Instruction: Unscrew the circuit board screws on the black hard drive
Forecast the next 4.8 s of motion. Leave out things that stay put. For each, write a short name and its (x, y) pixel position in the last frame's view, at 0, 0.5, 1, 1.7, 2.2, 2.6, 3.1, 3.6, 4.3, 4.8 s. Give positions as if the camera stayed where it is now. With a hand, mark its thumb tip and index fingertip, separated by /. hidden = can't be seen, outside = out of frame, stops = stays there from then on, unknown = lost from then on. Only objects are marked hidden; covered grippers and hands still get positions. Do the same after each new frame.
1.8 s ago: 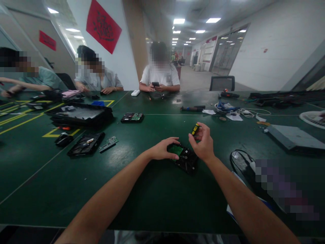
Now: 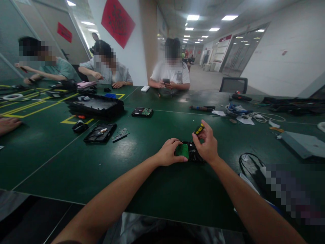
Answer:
right hand: (194, 135)/(203, 120) (194, 135)/(202, 120) (194, 137)/(199, 121) (194, 137)/(199, 120) (193, 138)/(194, 122) (194, 137)/(195, 121) (194, 138)/(196, 122) (194, 137)/(201, 121) stops

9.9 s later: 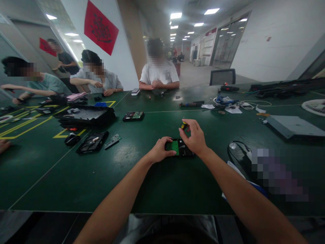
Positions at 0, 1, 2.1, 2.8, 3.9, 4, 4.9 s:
yellow and black screwdriver: (183, 127) (181, 126) (181, 129) (179, 129) (179, 128) (179, 128) (175, 124)
right hand: (182, 130)/(182, 120) (180, 129)/(178, 119) (182, 133)/(181, 122) (180, 134)/(180, 121) (178, 133)/(179, 118) (178, 133)/(179, 118) (173, 127)/(173, 118)

